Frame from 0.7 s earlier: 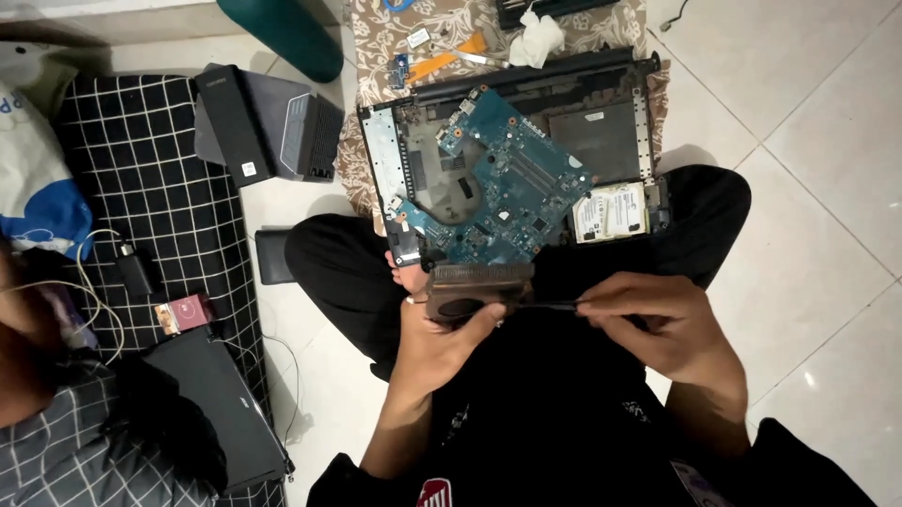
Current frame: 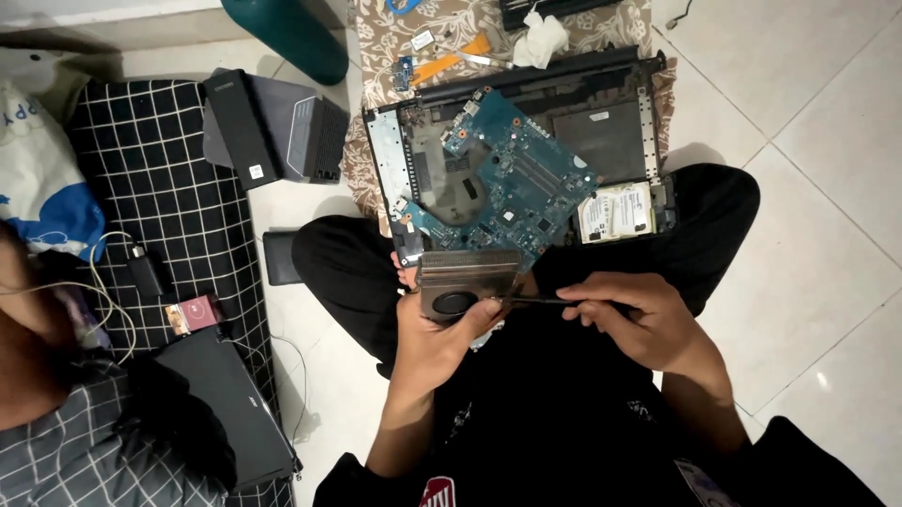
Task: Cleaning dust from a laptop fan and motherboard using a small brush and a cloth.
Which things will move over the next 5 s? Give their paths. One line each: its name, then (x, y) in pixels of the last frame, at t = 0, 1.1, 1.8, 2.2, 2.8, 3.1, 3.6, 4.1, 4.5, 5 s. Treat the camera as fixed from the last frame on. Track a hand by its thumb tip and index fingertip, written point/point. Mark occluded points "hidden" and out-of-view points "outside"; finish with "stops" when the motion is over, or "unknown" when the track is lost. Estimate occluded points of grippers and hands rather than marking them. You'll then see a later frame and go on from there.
laptop cooling fan with metal housing: (467, 286) (455, 282) (466, 285) (480, 290) (477, 279) (462, 260) (457, 266) (445, 270) stops
thin black screwdriver: (571, 301) (580, 300) (577, 302) (563, 300) (558, 293) (549, 278) (540, 274) (522, 285) stops
left hand: (499, 309)/(491, 291) (492, 284)/(490, 285) (490, 294)/(483, 271) (496, 292)/(491, 258) (485, 280)/(483, 252) (483, 265)/(478, 247) (473, 271)/(473, 278) (462, 274)/(455, 298) (456, 278)/(454, 291) (460, 279)/(457, 281)
right hand: (590, 302)/(565, 292) (591, 310)/(577, 287) (587, 324)/(578, 295) (573, 321)/(573, 299) (553, 304)/(557, 280) (546, 278)/(557, 277) (543, 284)/(550, 286) (526, 298)/(529, 277) (530, 292)/(540, 285) (525, 300)/(530, 277)

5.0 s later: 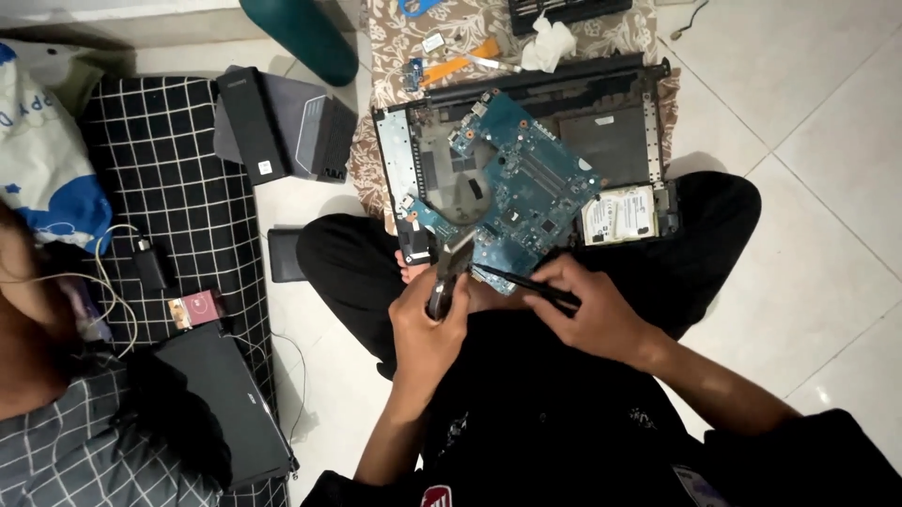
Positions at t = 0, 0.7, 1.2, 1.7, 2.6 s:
left hand: (465, 277)/(463, 279) (471, 275)/(469, 274) (468, 277)/(465, 292) (468, 268)/(462, 265) (467, 281)/(455, 262)
right hand: (529, 301)/(534, 278) (539, 281)/(537, 269) (538, 287)/(533, 300) (523, 288)/(518, 268) (533, 306)/(521, 278)

